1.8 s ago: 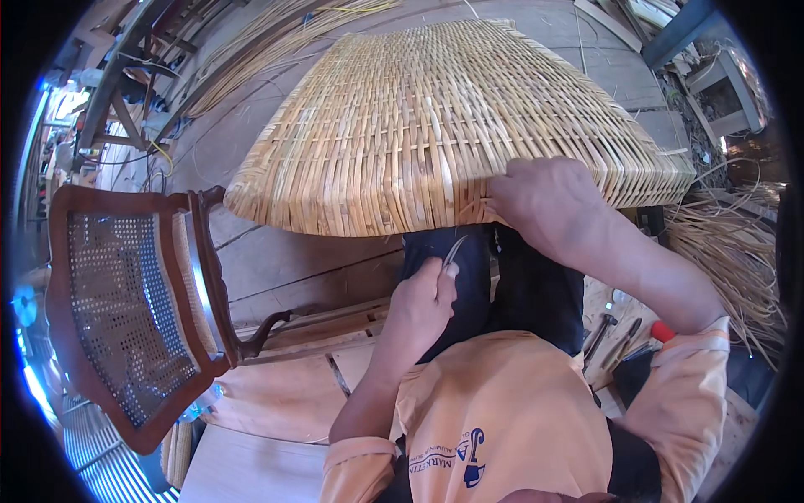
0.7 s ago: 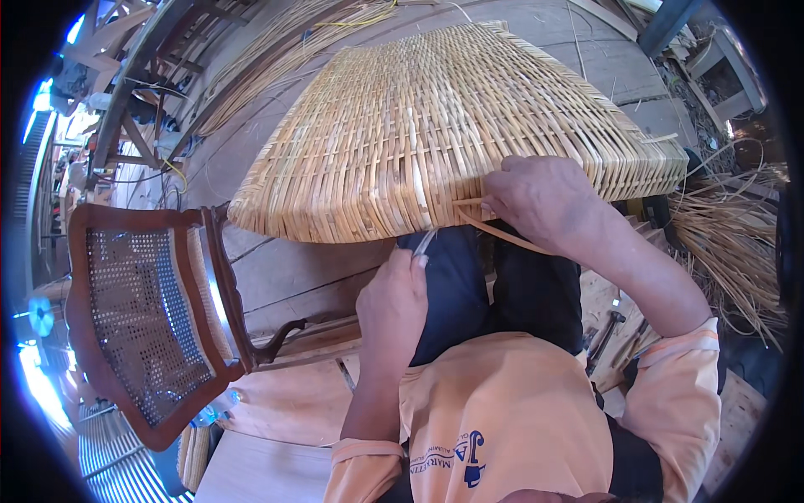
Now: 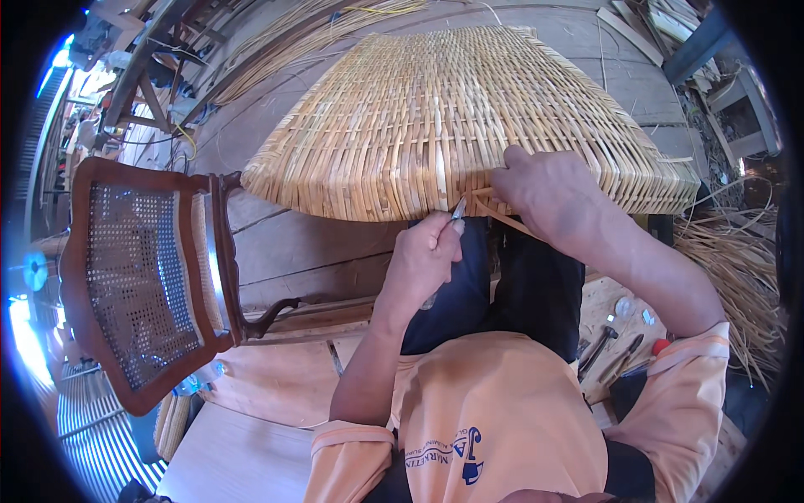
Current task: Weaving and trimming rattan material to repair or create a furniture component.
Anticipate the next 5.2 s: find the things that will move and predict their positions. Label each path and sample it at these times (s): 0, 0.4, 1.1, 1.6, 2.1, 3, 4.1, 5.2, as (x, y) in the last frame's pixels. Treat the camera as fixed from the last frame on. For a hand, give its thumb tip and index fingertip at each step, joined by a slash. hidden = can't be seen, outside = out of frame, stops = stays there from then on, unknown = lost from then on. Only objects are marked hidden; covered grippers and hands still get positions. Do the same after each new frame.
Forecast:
woven rattan panel: (459, 126) (468, 125) (472, 129) (470, 128) (464, 130) (459, 124) (463, 130) (475, 128)
small pointed metal knife: (456, 216) (446, 245) (437, 217) (442, 216) (446, 213) (437, 214) (435, 214) (420, 222)
long thin rattan strip: (500, 218) (478, 207) (498, 223) (495, 213) (460, 189) (511, 215) (505, 211) (552, 230)
left hand: (455, 229)/(458, 242) (446, 253)/(437, 254) (435, 226)/(430, 222) (441, 224)/(434, 226) (448, 220)/(442, 227) (435, 226)/(421, 234) (445, 206)/(424, 228) (426, 230)/(410, 212)
right hand: (512, 200)/(514, 191) (498, 204)/(505, 197) (511, 201)/(517, 197) (504, 200)/(509, 195) (486, 202)/(487, 195) (515, 201)/(534, 197) (502, 191)/(521, 187) (594, 154)/(590, 122)

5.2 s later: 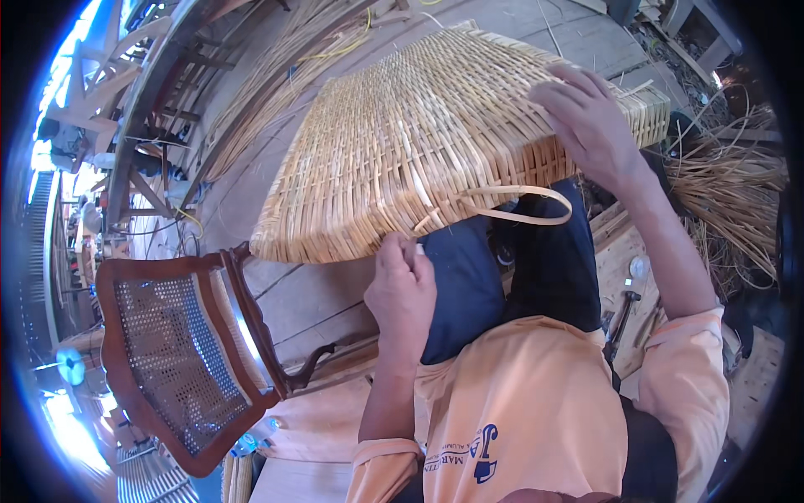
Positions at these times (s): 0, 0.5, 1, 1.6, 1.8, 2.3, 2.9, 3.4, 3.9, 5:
woven rattan panel: (433, 145) (441, 133) (443, 122) (445, 128) (464, 123) (496, 123) (491, 107) (491, 111) (483, 113) (471, 130)
small pointed metal knife: (410, 245) (423, 222) hidden hidden hidden hidden (428, 229) (422, 235) (427, 244) (415, 216)
long thin rattan strip: (540, 214) (526, 197) (507, 201) (386, 247) (378, 238) (377, 242) (443, 204) (438, 210) (443, 218) (353, 333)
dark metal hammer: (622, 321) hidden hidden hidden hidden (628, 325) (645, 274) (552, 226) (539, 238) (533, 197)
left hand: (417, 251)/(398, 238) (435, 232)/(406, 228) (432, 230)/(415, 231) (286, 333)/(273, 342) (283, 332)/(271, 340) (257, 262)/(263, 253) (439, 232)/(414, 233) (426, 239)/(410, 242) (430, 255)/(406, 258) (428, 221)/(400, 232)
right hand: (546, 131)/(531, 102) (472, 218)/(476, 152) (485, 203)/(478, 163) (507, 193)/(502, 147) (504, 190)/(498, 146) (635, 288)/(640, 287) (621, 295)/(622, 283) (547, 270)/(548, 249) (531, 272)/(536, 263) (544, 227)/(555, 209)

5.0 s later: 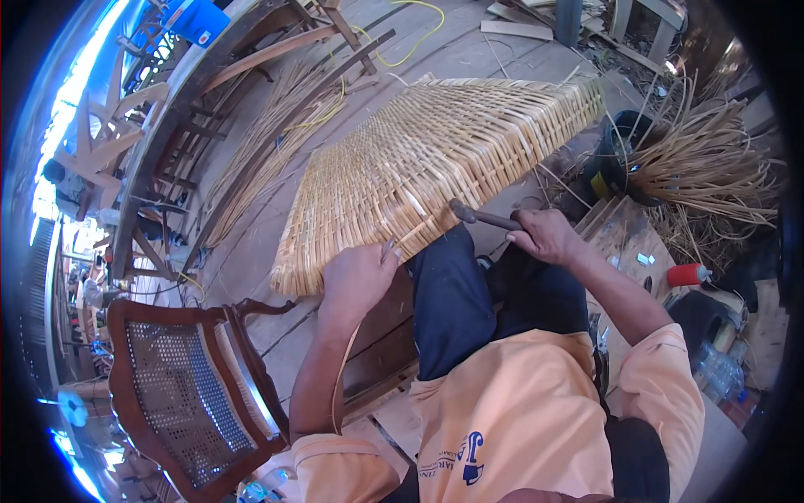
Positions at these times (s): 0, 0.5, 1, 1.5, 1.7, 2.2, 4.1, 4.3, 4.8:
woven rattan panel: (421, 170) (424, 164) (400, 163) (400, 163) (400, 163) (400, 163) (380, 178) stops
small pointed metal knife: (387, 250) (379, 253) (392, 350) (420, 349) (409, 304) (395, 251) (398, 244) (394, 263) (381, 245)
long thin rattan strip: (344, 358) (343, 357) (368, 296) (353, 316) (370, 282) (407, 192) (441, 230) stops
dark metal hammer: (487, 218) (474, 216) (603, 309) hidden hidden hidden hidden hidden hidden
left hand: (397, 252)/(376, 266) (386, 253)/(371, 269) (362, 328)/(375, 325) (405, 319)/(418, 318) (408, 307)/(416, 311) (400, 263)/(397, 267) (398, 247)/(401, 261) (394, 269)/(390, 280) (381, 256)/(380, 268)
right hand: (504, 244)/(514, 226) (497, 243)/(511, 239) (610, 299)/(616, 291) (368, 314)/(360, 301) (401, 275)/(409, 262) (453, 198)/(435, 206) (448, 204)/(455, 201) (441, 210)/(453, 204) (440, 209)/(453, 205)

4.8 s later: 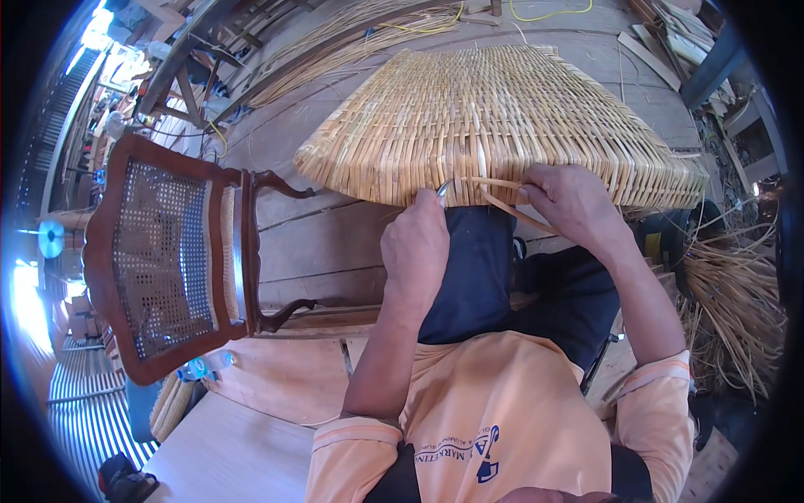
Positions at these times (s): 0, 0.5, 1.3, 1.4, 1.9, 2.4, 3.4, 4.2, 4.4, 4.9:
woven rattan panel: (487, 128) (488, 129) (493, 126) (492, 125) (485, 124) (473, 123) (464, 127) (471, 124) stops
small pointed metal knife: (443, 190) (447, 193) (434, 191) (428, 194) (439, 198) (444, 201) (429, 219) (436, 203) (428, 202) (447, 200)
left hand: (439, 202)/(430, 212) (444, 200)/(439, 206) (428, 205)/(418, 212) (425, 204)/(417, 211) (436, 204)/(430, 205) (443, 211)/(438, 213) (423, 231)/(417, 232) (435, 218)/(430, 218) (427, 215)/(425, 218) (450, 209)/(437, 177)
right hand: (524, 189)/(537, 192) (520, 183)/(528, 182) (510, 188)/(517, 183) (511, 189)/(519, 185) (512, 188)/(521, 184) (520, 191)/(523, 185) (499, 185)/(519, 182) (505, 189)/(515, 184) stops

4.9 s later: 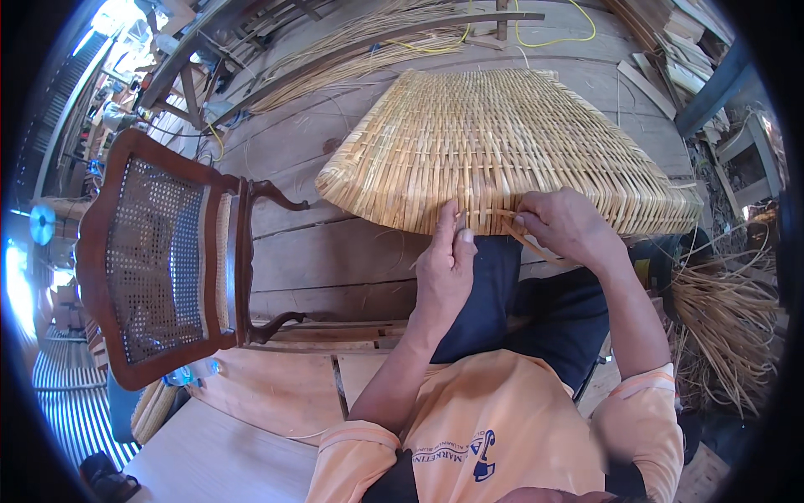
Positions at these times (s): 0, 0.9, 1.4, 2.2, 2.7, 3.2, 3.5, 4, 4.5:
small pointed metal knife: (460, 226) (447, 225) (450, 225) (449, 226) (449, 224) (436, 236) stops
left hand: (463, 235)/(452, 203) (438, 238)/(435, 234) (443, 236)/(436, 240) (443, 234)/(438, 234) (444, 234)/(439, 234) (431, 247)/(426, 247) (434, 239)/(428, 238) (440, 233)/(429, 237) (455, 221)/(428, 241)

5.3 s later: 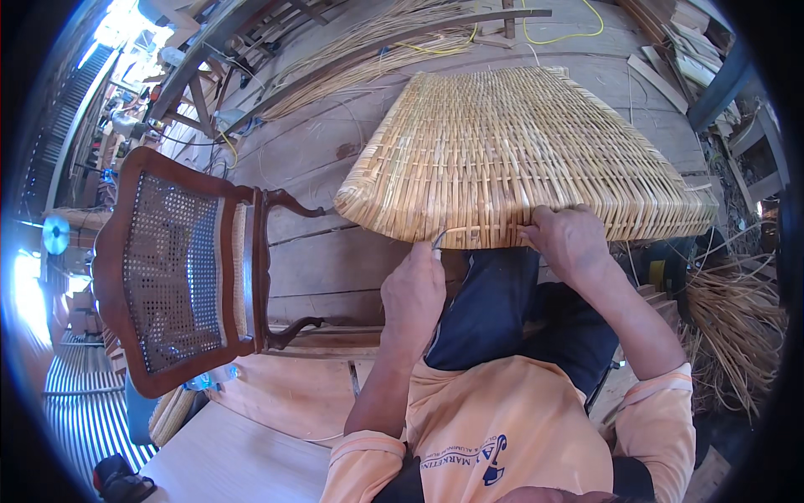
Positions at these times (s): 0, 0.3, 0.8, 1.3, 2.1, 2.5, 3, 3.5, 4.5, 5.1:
woven rattan panel: (509, 156) (508, 159) (507, 158) (505, 159) (506, 160) (507, 161) (512, 162) (521, 163) (518, 165) (525, 168)
small pointed metal knife: (438, 239) (446, 241) (446, 244) (449, 239) (449, 242) (448, 243) (448, 241) (465, 265) (317, 311) (328, 319)
long thin rattan strip: (518, 231) (526, 236) (529, 236) (534, 238) (535, 239) (533, 239) (477, 229) (555, 246) (408, 247) (391, 241)
left hand: (436, 253)/(430, 254) (443, 256)/(439, 257) (447, 256)/(440, 261) (448, 253)/(441, 259) (447, 250)/(442, 252) (447, 251)/(443, 252) (448, 248)/(441, 251) (462, 271)/(439, 230) (343, 266)/(329, 276) (316, 285)/(326, 292)
right hand: (527, 231)/(544, 231) (534, 236)/(546, 232) (538, 238)/(542, 231) (541, 239)/(548, 233) (544, 236)/(556, 233) (546, 235)/(558, 231) (520, 237)/(524, 235) (570, 256)/(566, 216) (535, 247)/(542, 213) (530, 287)/(540, 268)

